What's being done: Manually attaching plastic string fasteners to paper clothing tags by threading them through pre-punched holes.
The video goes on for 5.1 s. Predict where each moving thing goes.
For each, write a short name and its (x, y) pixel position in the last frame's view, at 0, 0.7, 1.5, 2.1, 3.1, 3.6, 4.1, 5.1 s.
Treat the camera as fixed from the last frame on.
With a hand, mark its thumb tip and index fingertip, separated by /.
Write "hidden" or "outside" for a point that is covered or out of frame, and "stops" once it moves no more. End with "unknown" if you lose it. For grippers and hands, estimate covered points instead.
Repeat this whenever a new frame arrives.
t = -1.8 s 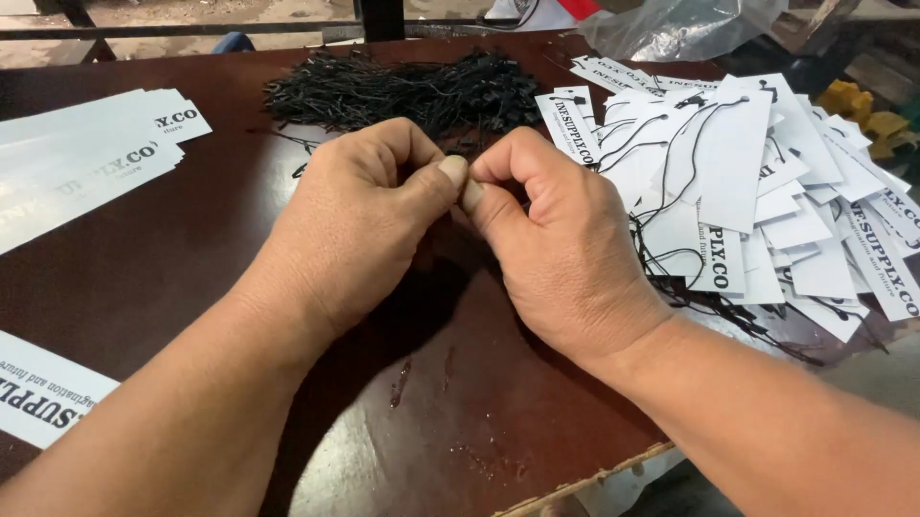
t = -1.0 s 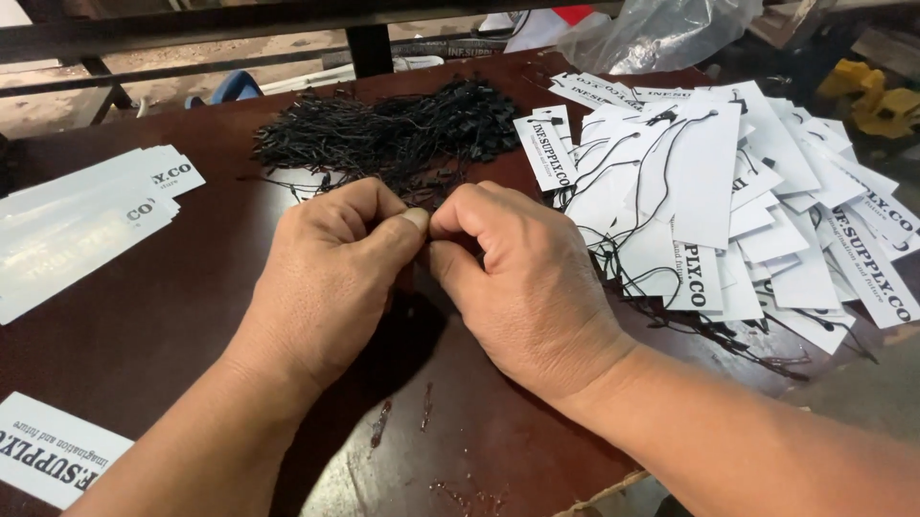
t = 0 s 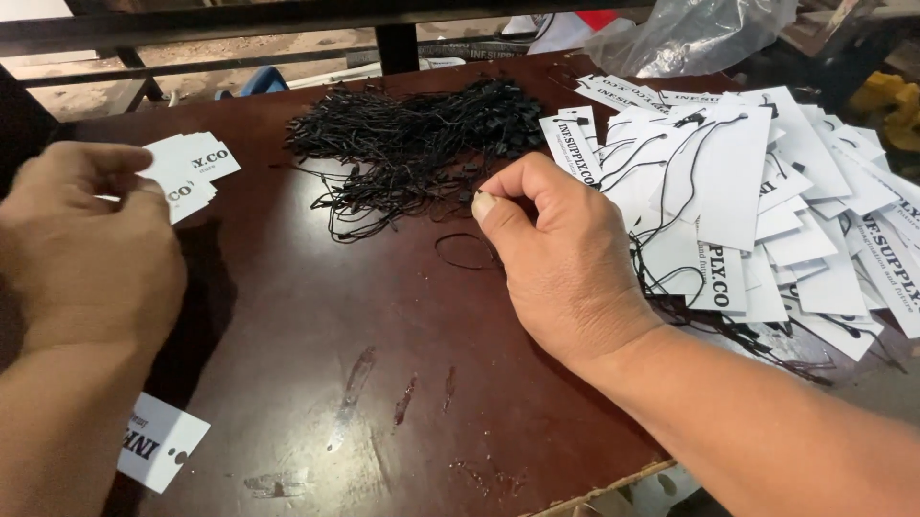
white printed paper tag: (172, 197) (155, 202) (271, 179) (427, 199) (459, 229) (439, 248) (417, 264) (507, 236)
black string fastener: (460, 244) (458, 247) (454, 248) (461, 259) (491, 263) (486, 268) (466, 220) hidden
left hand: (140, 182)/(146, 160) (176, 211)/(125, 214) (274, 144)/(294, 141) (255, 82)/(398, 158) (446, 251)/(496, 209) (442, 265)/(495, 200) (440, 189)/(484, 200) (439, 214)/(422, 227)
right hand: (486, 200)/(485, 217) (485, 206)/(487, 225) (493, 198)/(487, 217) (492, 190)/(498, 213) (495, 194)/(489, 218) (495, 193)/(495, 221) (464, 201)/(469, 226) (546, 149)/(509, 250)

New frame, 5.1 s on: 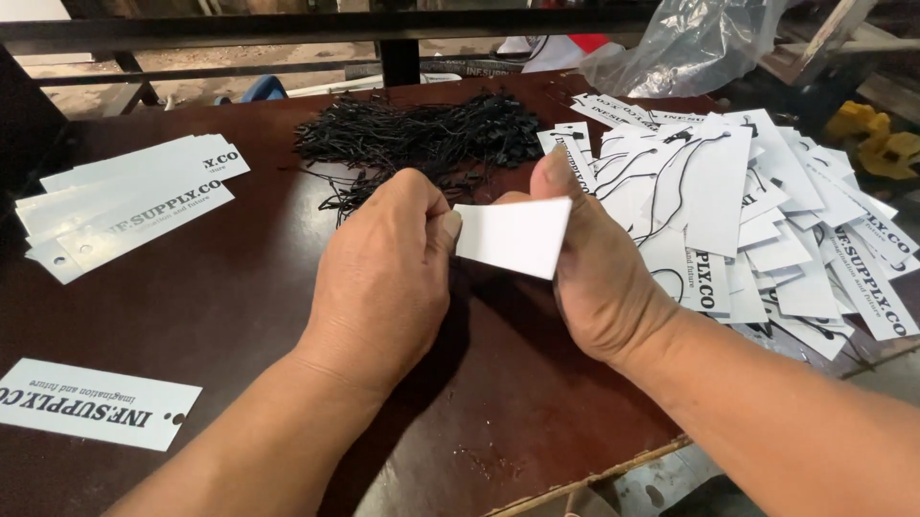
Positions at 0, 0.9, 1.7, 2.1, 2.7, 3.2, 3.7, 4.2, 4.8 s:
white printed paper tag: (512, 237) (529, 234) (544, 218) (593, 174) (713, 177) stops
black string fastener: hidden (383, 169) (443, 258) (482, 182) (625, 156) stops
black string fastener: hidden hidden hidden hidden hidden (450, 206) (472, 203) (473, 202) (438, 187)
left hand: (447, 216)/(431, 228) (238, 144)/(233, 162) (352, 197)/(360, 199) (330, 192)/(342, 194) (357, 193)/(369, 174) (371, 205)/(390, 207) (370, 206)/(390, 204) (367, 206)/(390, 207) (430, 202)/(437, 191)
right hand: (553, 155)/(516, 248) (539, 197)/(552, 224) (557, 181)/(561, 199) (604, 132)/(600, 126) (534, 173)/(510, 161) (465, 200)/(476, 209) (487, 180)/(469, 172) (486, 173)/(457, 164) (442, 172)/(445, 169)

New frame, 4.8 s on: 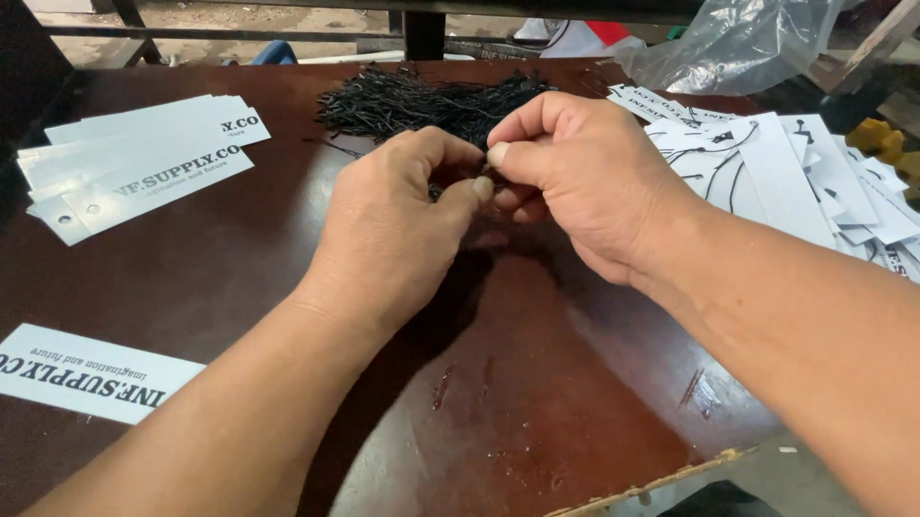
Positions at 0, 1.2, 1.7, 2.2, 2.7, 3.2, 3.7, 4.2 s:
white printed paper tag: (158, 184) (158, 184) (158, 184) (158, 184) (158, 184) (158, 184) (158, 184) (191, 165)
black string fastener: (486, 171) (508, 156) (521, 97) (480, 213) (479, 234) (488, 262) (484, 250) (503, 272)
left hand: (478, 187)/(483, 175) (504, 154)/(495, 135) (460, 160)/(467, 183) (446, 175)/(468, 151) (480, 204)/(509, 150) (438, 208)/(467, 168) (479, 209)/(508, 165) (169, 174)/(96, 147)
right hand: (491, 155)/(495, 151) (493, 121)/(460, 150) (671, 43)/(696, 29) (567, 175)/(535, 161) (472, 231)/(479, 245) (531, 200)/(511, 195) (483, 239)/(486, 243) (525, 201)/(525, 220)

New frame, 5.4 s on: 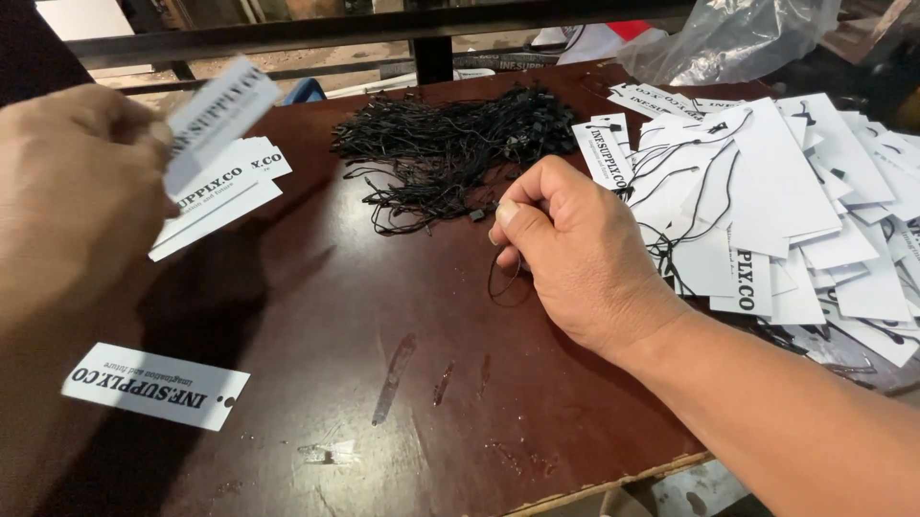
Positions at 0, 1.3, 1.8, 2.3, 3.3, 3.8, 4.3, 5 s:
white printed paper tag: (213, 126) (478, 260) (490, 271) (505, 304) (553, 213) (746, 102) (750, 130) (757, 173)
black string fastener: (502, 277) (498, 242) (504, 237) (487, 210) (440, 174) (698, 92) (673, 158) (673, 158)
left hand: (164, 121)/(181, 131) (487, 185)/(507, 198) (492, 190)/(510, 224) (473, 208)/(469, 234) (291, 141)/(304, 173) (399, 190)/(429, 200) (376, 172)/(377, 182) (429, 227)/(436, 226)
right hand: (509, 209)/(509, 229) (514, 197)/(513, 211) (507, 204)/(507, 219) (497, 192)/(549, 244) (592, 163)/(598, 172) (764, 53)/(787, 25) (746, 58)/(755, 66) (479, 211)/(484, 216)

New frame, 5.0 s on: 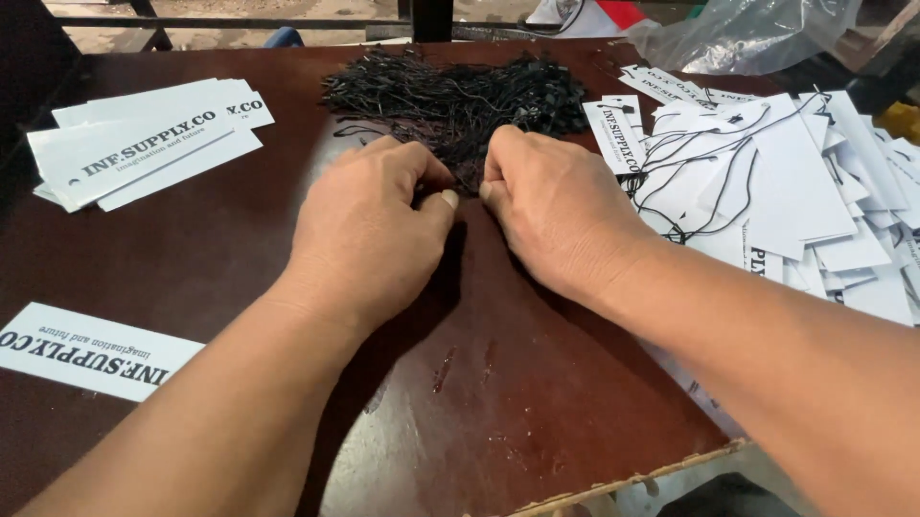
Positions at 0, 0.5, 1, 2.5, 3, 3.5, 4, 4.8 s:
black string fastener: (479, 181) (521, 157) (507, 146) (492, 183) (484, 172) (486, 178) (489, 180) (501, 174)
left hand: (441, 196)/(446, 197) (455, 206)/(441, 206) (502, 166)/(524, 134) (477, 127)/(456, 143) (493, 125)/(492, 145) (465, 153)/(476, 164) (483, 165)/(460, 192) (282, 131)/(290, 143)
right hand: (496, 184)/(501, 190) (548, 143)/(525, 147) (530, 145)/(513, 141) (585, 166)/(562, 137) (472, 179)/(482, 199) (500, 167)/(500, 192) (485, 184)/(490, 201) (511, 181)/(514, 199)

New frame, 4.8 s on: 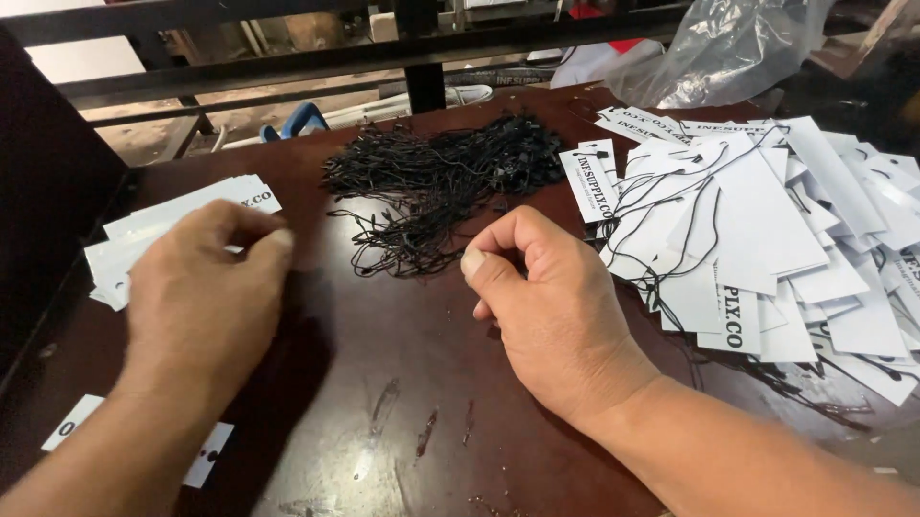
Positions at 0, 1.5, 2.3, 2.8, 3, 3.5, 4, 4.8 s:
white printed paper tag: (161, 238) (125, 208) (157, 159) (149, 144) (309, 197) (457, 290) (447, 321) (450, 325)
white printed paper tag: (137, 438) (137, 438) (141, 419) (131, 506) (110, 483) stops
black string fastener: (463, 256) (456, 267) (453, 266) (455, 266) (453, 264) (456, 263) (461, 276) (467, 283)
left hand: (276, 238)/(286, 243) (107, 258)/(116, 285) (118, 237)/(122, 218) (131, 230)/(124, 223) (235, 218)/(242, 213) (396, 224)/(420, 216) (438, 244)/(430, 260) (450, 258)/(456, 272)
right hand: (473, 260)/(477, 277) (469, 270)/(470, 291) (467, 272)/(469, 294) (467, 271)/(469, 291) (469, 269)/(470, 284) (461, 267)/(470, 282) (467, 256)/(469, 269) (467, 262)/(472, 277)

